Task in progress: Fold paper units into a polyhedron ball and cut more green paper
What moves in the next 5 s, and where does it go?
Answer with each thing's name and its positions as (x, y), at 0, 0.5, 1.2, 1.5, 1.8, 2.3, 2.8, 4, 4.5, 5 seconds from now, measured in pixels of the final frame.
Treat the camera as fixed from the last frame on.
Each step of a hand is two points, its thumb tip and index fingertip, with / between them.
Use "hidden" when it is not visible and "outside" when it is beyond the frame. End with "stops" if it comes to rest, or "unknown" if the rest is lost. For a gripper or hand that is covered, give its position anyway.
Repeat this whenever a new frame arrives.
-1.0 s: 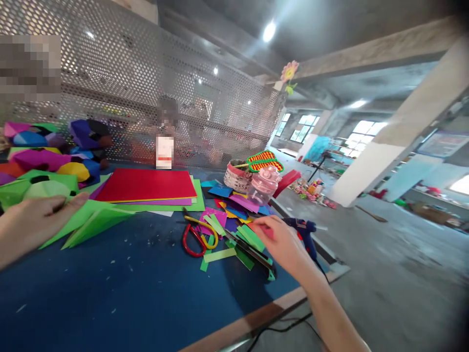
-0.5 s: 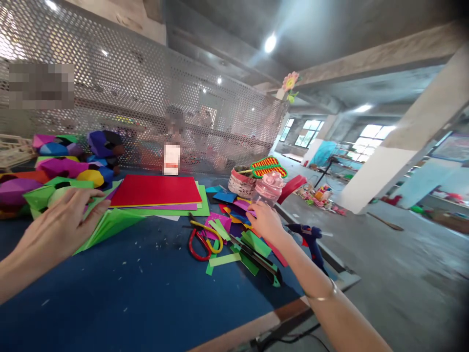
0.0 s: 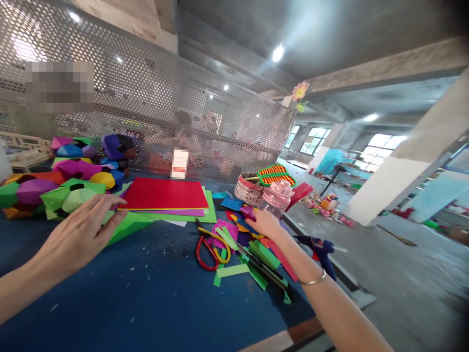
red paper square: hidden (250, 200) (202, 239) (198, 244) (198, 244) (200, 243) (208, 242) (166, 300) (185, 281) (176, 299)
magenta paper square: (248, 212) (240, 220) (223, 236) (212, 240) (182, 268) (228, 232) hidden (222, 237) stops
magenta paper square: hidden hidden (213, 235) (209, 237) (204, 240) stops
left hand: (125, 213)/(125, 206) (127, 216)/(127, 208) (133, 220)/(133, 215) (137, 225)/(140, 222) (161, 255)/(165, 243) (156, 251)/(160, 244) (159, 249)/(161, 244) (93, 344)/(126, 324) outside/(159, 331) outside
right hand: (247, 220)/(253, 219) (263, 202)/(256, 200) (249, 242)/(235, 246) (237, 242)/(226, 244) (207, 266)/(196, 263) (226, 264)/(225, 255) (232, 224)/(232, 235) (198, 322)/(184, 318) (214, 299)/(203, 297) (204, 318)/(189, 318)

